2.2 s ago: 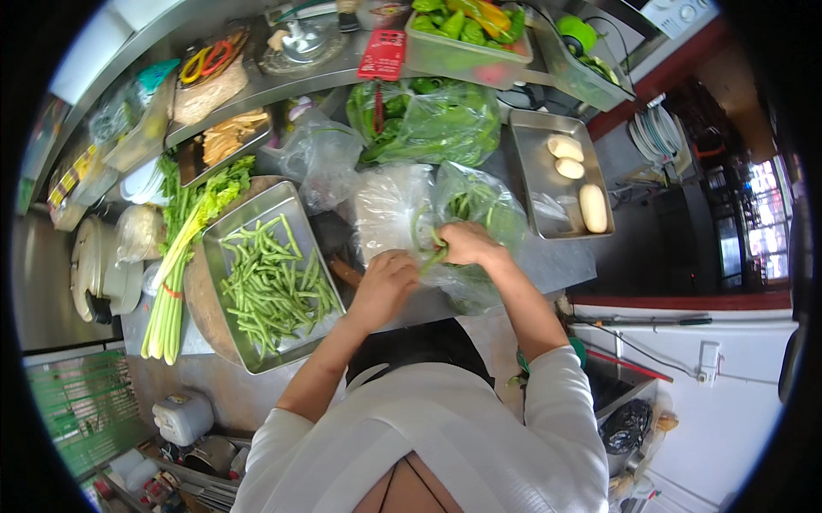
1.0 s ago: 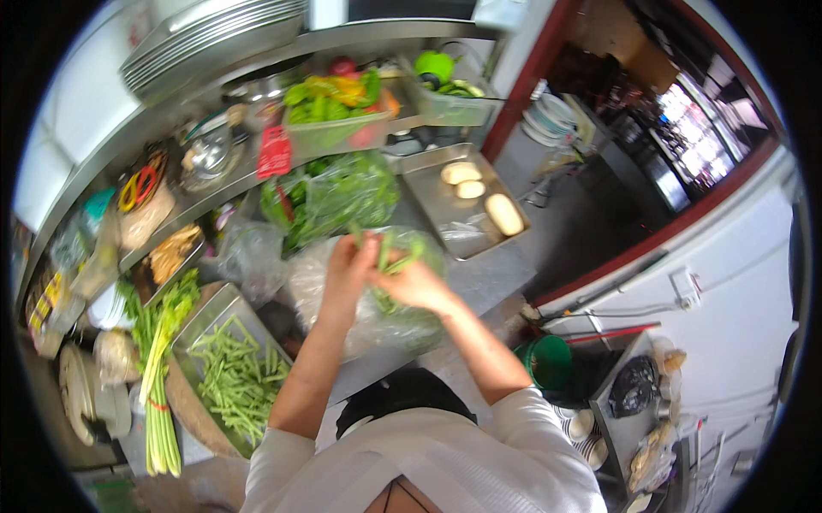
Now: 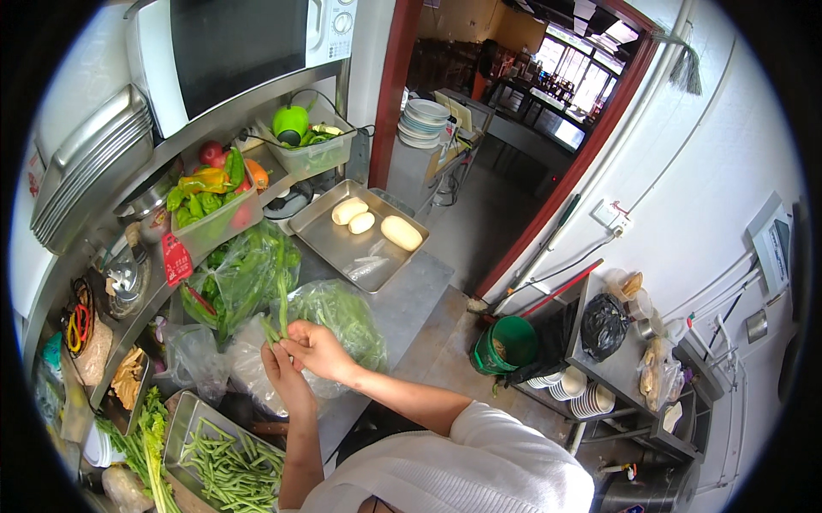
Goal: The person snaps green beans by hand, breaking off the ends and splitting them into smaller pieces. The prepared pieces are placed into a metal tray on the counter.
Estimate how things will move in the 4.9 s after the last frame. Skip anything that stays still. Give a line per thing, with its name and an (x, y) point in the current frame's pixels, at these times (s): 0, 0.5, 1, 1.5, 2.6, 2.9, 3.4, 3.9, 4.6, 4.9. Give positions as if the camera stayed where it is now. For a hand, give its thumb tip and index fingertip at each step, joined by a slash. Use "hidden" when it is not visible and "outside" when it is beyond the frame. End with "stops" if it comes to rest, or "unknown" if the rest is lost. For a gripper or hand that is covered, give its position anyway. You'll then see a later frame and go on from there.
bunch of green beans: (279, 321) (288, 329) (281, 335) (299, 355) (212, 382) (228, 389) (263, 396) (279, 387) (271, 412) (287, 383)
left hand: (277, 348)/(281, 337) (295, 351)/(294, 343) (282, 352)/(279, 341) (298, 374)/(301, 369) (162, 376)/(162, 365) (177, 364)/(177, 357) (228, 367)/(252, 355) (232, 371)/(241, 371) (229, 375)/(245, 380) (249, 371)/(261, 374)
right hand: (283, 342)/(283, 342) (288, 334)/(291, 327) (291, 359)/(291, 362) (307, 319)/(313, 343) (293, 320)/(290, 326) (269, 356)/(274, 372) (267, 383)/(286, 395) (284, 347)/(277, 359) (305, 409)/(302, 449) (317, 370)/(321, 388)

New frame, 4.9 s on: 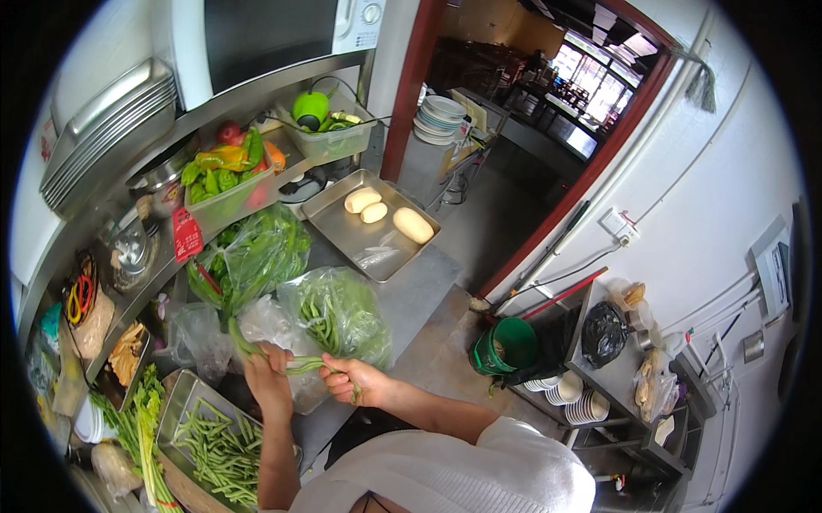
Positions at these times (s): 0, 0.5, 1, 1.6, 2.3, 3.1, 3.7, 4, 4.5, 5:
bunch of green beans: (293, 366) (321, 385) (310, 385) (265, 445) hidden hidden hidden hidden hidden hidden
long green bean: hidden hidden hidden hidden hidden hidden (308, 339) (224, 345) (245, 368) (261, 385)
left hand: (256, 350)/(268, 355) (303, 374)/(315, 375) (293, 376)/(302, 369) (261, 445)/(256, 434) (218, 476)/(196, 470) (312, 379)/(312, 367) (295, 355)/(294, 348) (236, 350)/(245, 342) (206, 363)/(220, 341) (238, 378)/(250, 361)
right hand: (324, 355)/(326, 373) (330, 366)/(326, 391) (326, 393)/(322, 408) (269, 426)/(282, 438) (248, 405)/(239, 390) (312, 325)/(315, 323) (323, 323)/(335, 323) (333, 304)/(330, 302) (299, 326)/(294, 354) (269, 384)/(279, 410)

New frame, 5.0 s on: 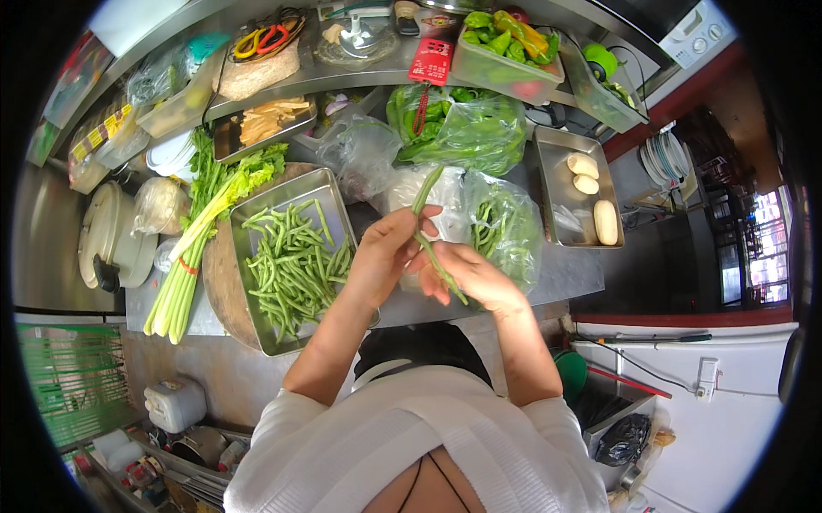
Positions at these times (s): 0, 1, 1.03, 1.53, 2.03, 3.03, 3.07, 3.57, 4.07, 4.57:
long green bean: hidden hidden hidden hidden hidden (495, 256) (503, 252) (427, 207) hidden hidden
left hand: (408, 217)/(431, 211) (293, 297)/(286, 278) (296, 292)/(291, 274) (396, 258)/(401, 245) (443, 269)/(451, 249) (464, 245)/(469, 235) (470, 243)/(475, 233) (422, 191)/(435, 183) (302, 246)/(299, 228) (266, 253)/(262, 237)
right hand: (437, 246)/(415, 273) (438, 226)/(439, 220) (449, 226)/(450, 220) (465, 243)/(465, 236) (500, 231)/(507, 224) (535, 263)/(525, 291) (547, 261)/(535, 291) (505, 248)/(507, 228) (512, 248)/(510, 244) (459, 263)/(473, 266)

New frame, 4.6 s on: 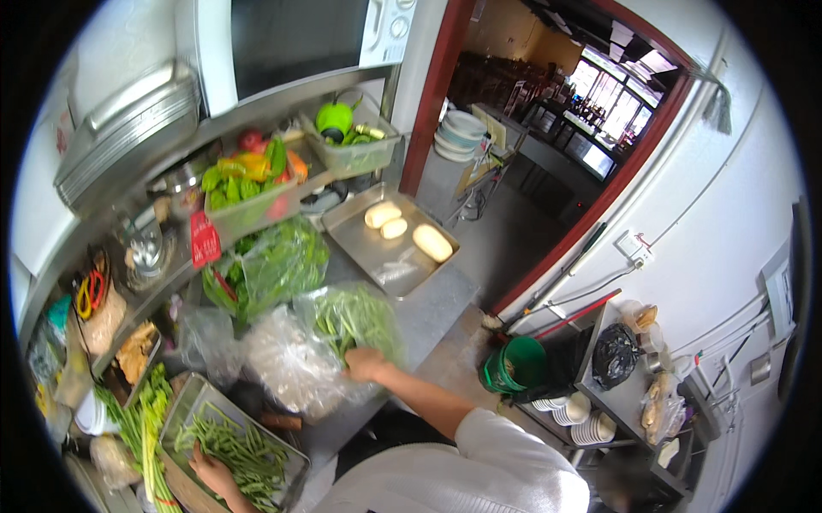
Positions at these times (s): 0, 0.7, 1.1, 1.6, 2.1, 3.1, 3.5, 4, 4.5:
long green bean: hidden hidden (332, 401) (283, 377) (352, 357) (455, 357) (450, 354) (423, 376) (389, 381)
left hand: (208, 458)/(196, 447) (253, 408)/(228, 381) (320, 399)/(314, 370) (301, 378)/(310, 372) (357, 360)/(379, 362) (456, 347)/(477, 358) (457, 358)/(469, 355) (432, 379)/(438, 371) (394, 389)/(407, 379)
right hand: (342, 373)/(356, 366) (344, 389)/(351, 387) (353, 424)/(362, 418) (600, 314)/(655, 294) (543, 316)/(538, 303) (505, 397)/(489, 408) (483, 383)/(481, 408) (443, 378)/(441, 382) (430, 342)/(425, 354)

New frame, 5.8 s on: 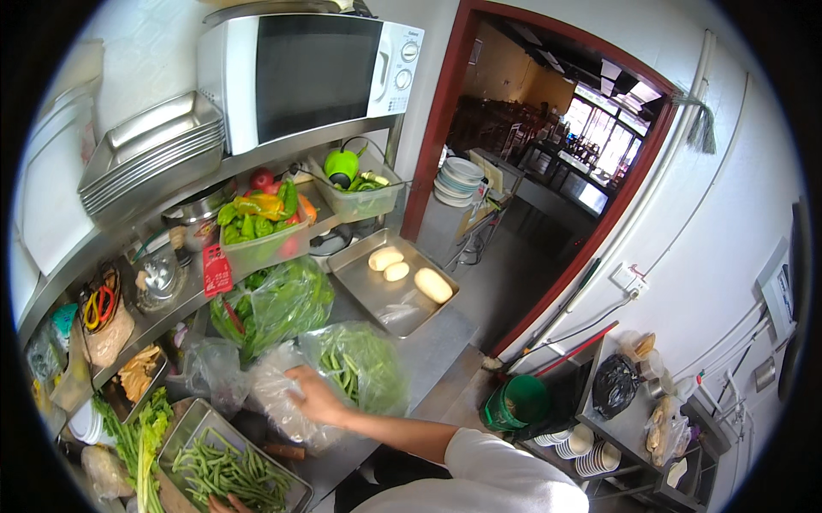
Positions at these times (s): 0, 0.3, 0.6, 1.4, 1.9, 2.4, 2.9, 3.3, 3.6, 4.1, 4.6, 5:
bunch of green beans: hidden hidden hidden (356, 371) (363, 398) (475, 340) (561, 247) (499, 254) (555, 279) (391, 334) (342, 411) (324, 415)
left hand: (231, 495)/(209, 498) (238, 453)/(220, 447) (364, 405)/(356, 390) (359, 431)/(352, 416) (348, 405)/(343, 386) (339, 418)/(334, 400) (340, 427)/(335, 411) (337, 426)/(333, 412) (337, 425)/(333, 412) (336, 402)/(333, 384) (355, 414)/(361, 401) (296, 402)/(308, 398)
right hand: (288, 398)/(285, 377) (359, 384)/(357, 366) (370, 386)/(370, 375) (365, 382)/(369, 374) (370, 417)/(362, 403) (439, 330)/(428, 325) (575, 238)/(547, 220) (489, 243)/(464, 244) (575, 280)/(544, 261) (375, 342)/(374, 343) (350, 425)/(348, 418) (365, 434)/(360, 440)

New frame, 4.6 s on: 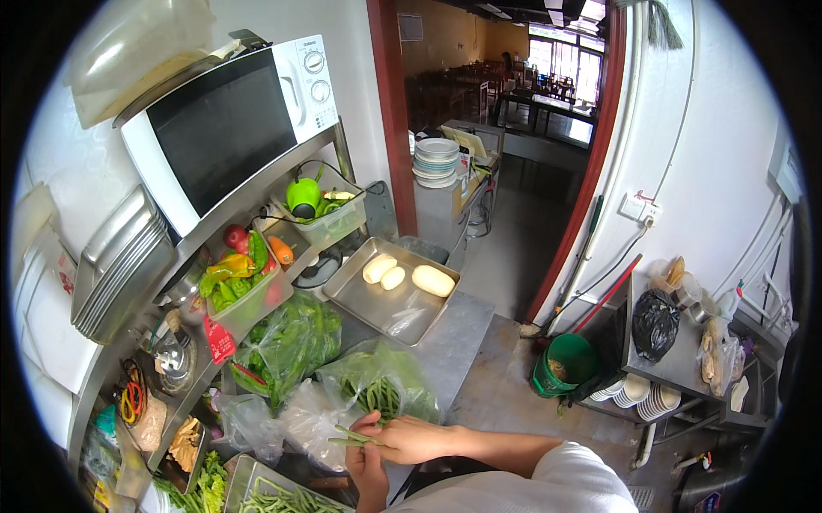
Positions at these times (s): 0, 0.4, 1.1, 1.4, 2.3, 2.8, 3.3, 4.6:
bunch of green beans: (360, 439) (340, 449) (351, 461) (340, 461) (300, 475) (306, 479) (316, 477) (360, 452)
left hand: (368, 441)/(374, 426) (308, 445)/(320, 437) (305, 434)/(315, 437) (292, 443)/(306, 444) (259, 467)/(268, 464) (255, 466)/(262, 465) (279, 467)/(291, 465) (331, 443)/(347, 440)
right hand: (372, 449)/(371, 442) (384, 457)/(385, 462) (406, 477)/(423, 470) (400, 464)/(411, 461) (372, 435)/(363, 427) (381, 473)/(388, 476) (380, 382)/(382, 369) (402, 400)/(400, 415)

